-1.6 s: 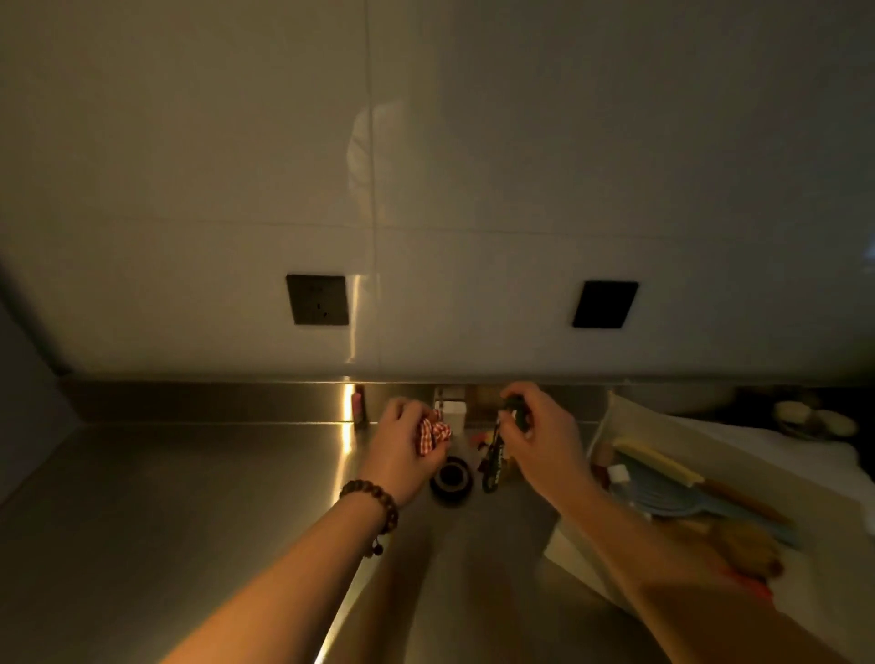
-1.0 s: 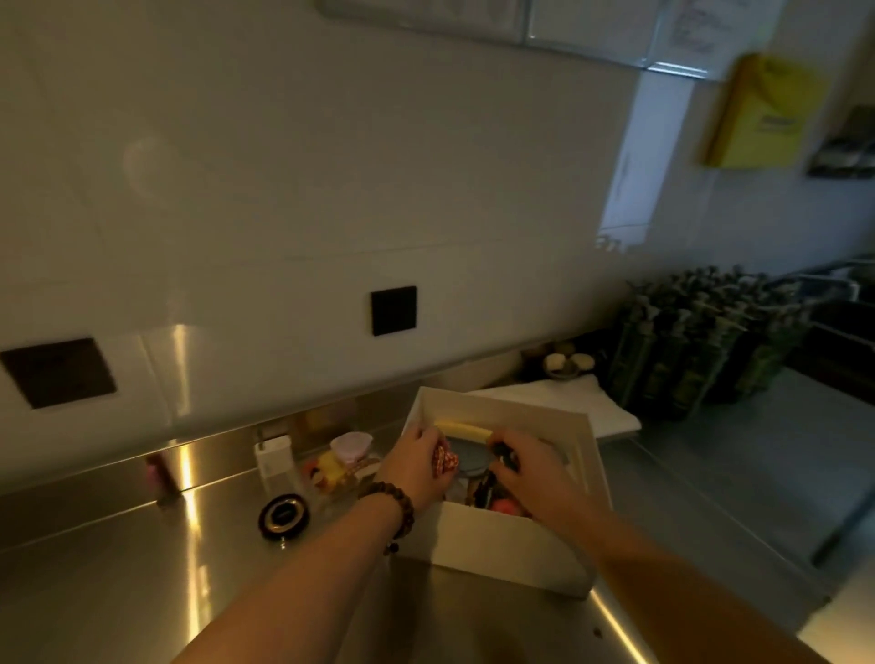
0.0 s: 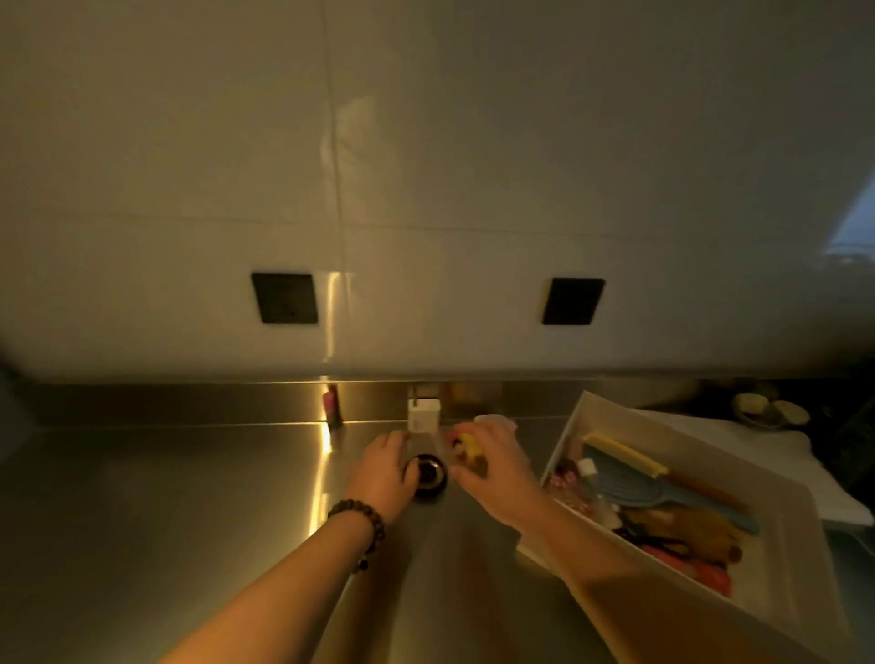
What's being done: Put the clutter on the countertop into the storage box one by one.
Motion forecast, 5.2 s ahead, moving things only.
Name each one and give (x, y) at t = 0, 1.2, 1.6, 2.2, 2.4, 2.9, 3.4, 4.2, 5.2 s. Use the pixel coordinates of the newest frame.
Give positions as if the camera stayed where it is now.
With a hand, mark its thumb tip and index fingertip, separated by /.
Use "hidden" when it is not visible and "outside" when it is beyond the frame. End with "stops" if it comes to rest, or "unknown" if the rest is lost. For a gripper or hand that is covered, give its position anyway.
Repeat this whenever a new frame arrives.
pink lip balm tube: (331, 407) (335, 415) (385, 393) (628, 446) (649, 472) (632, 469) (624, 475) (611, 486) (611, 486)
round black jar with gold ring: (427, 476) (403, 456) (434, 447) (688, 489) (688, 515) (676, 513) (675, 520) stops
white charger block: (424, 415) (424, 415) (424, 415) (424, 415) (424, 415) (424, 415) (424, 415) (425, 413) (559, 389)
small pale lilac round container: (496, 424) (496, 424) (496, 424) (496, 424) (496, 424) (496, 424) (496, 424) (492, 422) (638, 411)
left hand: (416, 458)/(410, 430) (343, 422)/(339, 426) (396, 412)/(389, 405) (633, 473)/(631, 455) (656, 484)/(649, 479) (640, 478)/(643, 469) (504, 418)/(495, 387) (428, 430)/(418, 404) (559, 390)/(549, 379)
right hand: (450, 466)/(452, 427) (386, 462)/(390, 430) (413, 450)/(423, 417) (665, 493)/(685, 462) (664, 520)/(684, 484) (652, 509)/(673, 470) (522, 445)/(541, 401) (455, 433)/(486, 404) (628, 412)/(638, 385)

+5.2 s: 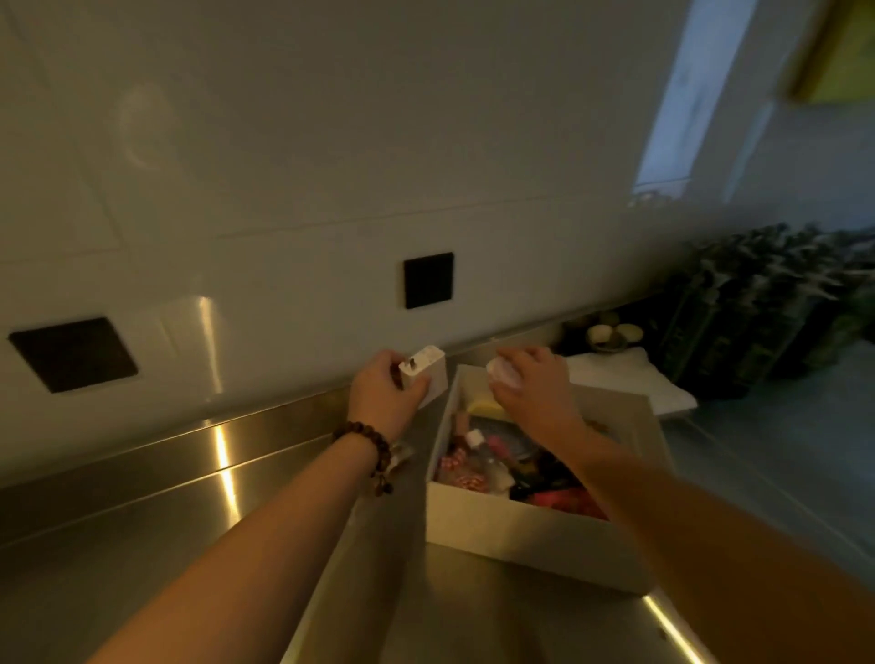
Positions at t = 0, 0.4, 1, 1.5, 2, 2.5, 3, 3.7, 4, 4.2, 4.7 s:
round black jar with gold ring: (551, 468) (551, 468) (551, 468) (563, 454) stops
white charger block: (425, 374) (619, 434) (637, 453) stops
small pale lilac round container: (503, 372) (697, 425) (704, 438) (621, 473) (606, 490) (618, 507) stops
yellow and white snack packet: (390, 463) (390, 463) (390, 463) (390, 463) (390, 463) (390, 463) (369, 452) (452, 378) (586, 447) (589, 482) (567, 600)
left hand: (425, 375)/(412, 367) (620, 435)/(608, 430) (644, 463)/(636, 459) (567, 448)/(554, 414) (489, 458)/(463, 401) (387, 459)/(361, 432) (392, 482)/(350, 434) (457, 401)/(431, 353) (565, 465)/(566, 411) (563, 469)/(563, 403) (502, 452)/(448, 389)
right hand: (492, 377)/(497, 349) (682, 427)/(700, 394) (691, 447)/(708, 405) (605, 483)/(591, 443) (570, 501)/(563, 460) (405, 451)/(419, 406) (394, 469)/(409, 419) (507, 403)/(505, 383) (633, 416)/(625, 400) (640, 441)/(639, 417) (611, 453)/(628, 426)

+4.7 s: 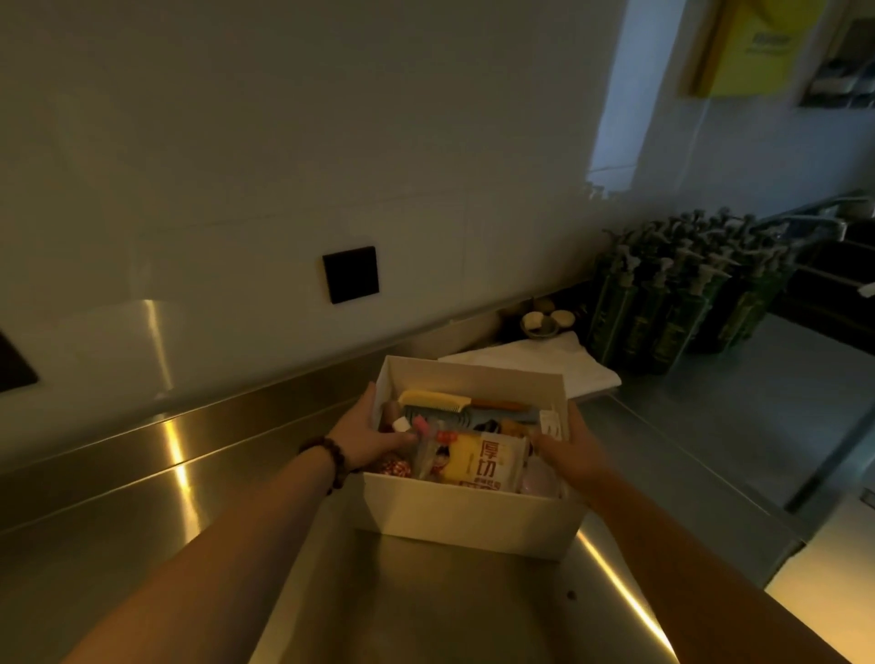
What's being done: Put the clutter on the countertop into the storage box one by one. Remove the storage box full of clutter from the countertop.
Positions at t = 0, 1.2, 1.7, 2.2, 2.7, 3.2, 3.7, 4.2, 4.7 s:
white storage box: (469, 455) (422, 514) (445, 562) outside outside outside outside outside hidden
left hand: (420, 436)/(373, 380) (341, 535)/(280, 482) (351, 577)/(290, 511) outside/(512, 547) outside outside outside outside unknown
right hand: (518, 429)/(532, 402) (480, 451)/(477, 409) (515, 499)/(506, 446) outside/(815, 626) outside unknown

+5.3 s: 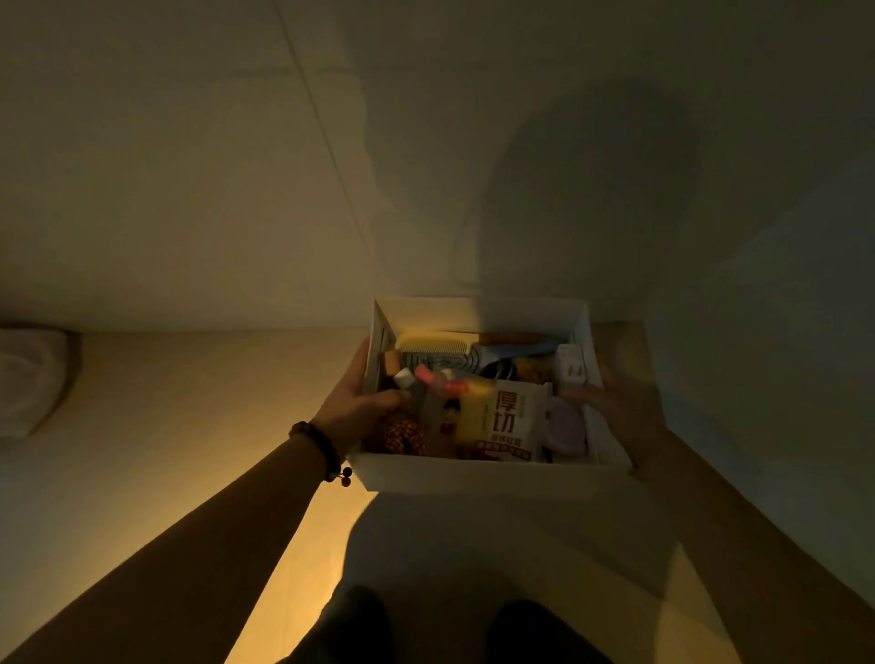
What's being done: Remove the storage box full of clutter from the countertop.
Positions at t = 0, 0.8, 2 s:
white storage box: (485, 397) (481, 370) (502, 358)
left hand: (412, 393)/(401, 334) (451, 373)/(420, 328) (483, 401)/(439, 341)
right hand: (561, 390)/(564, 361) (516, 376)/(538, 346) (532, 396)/(573, 353)

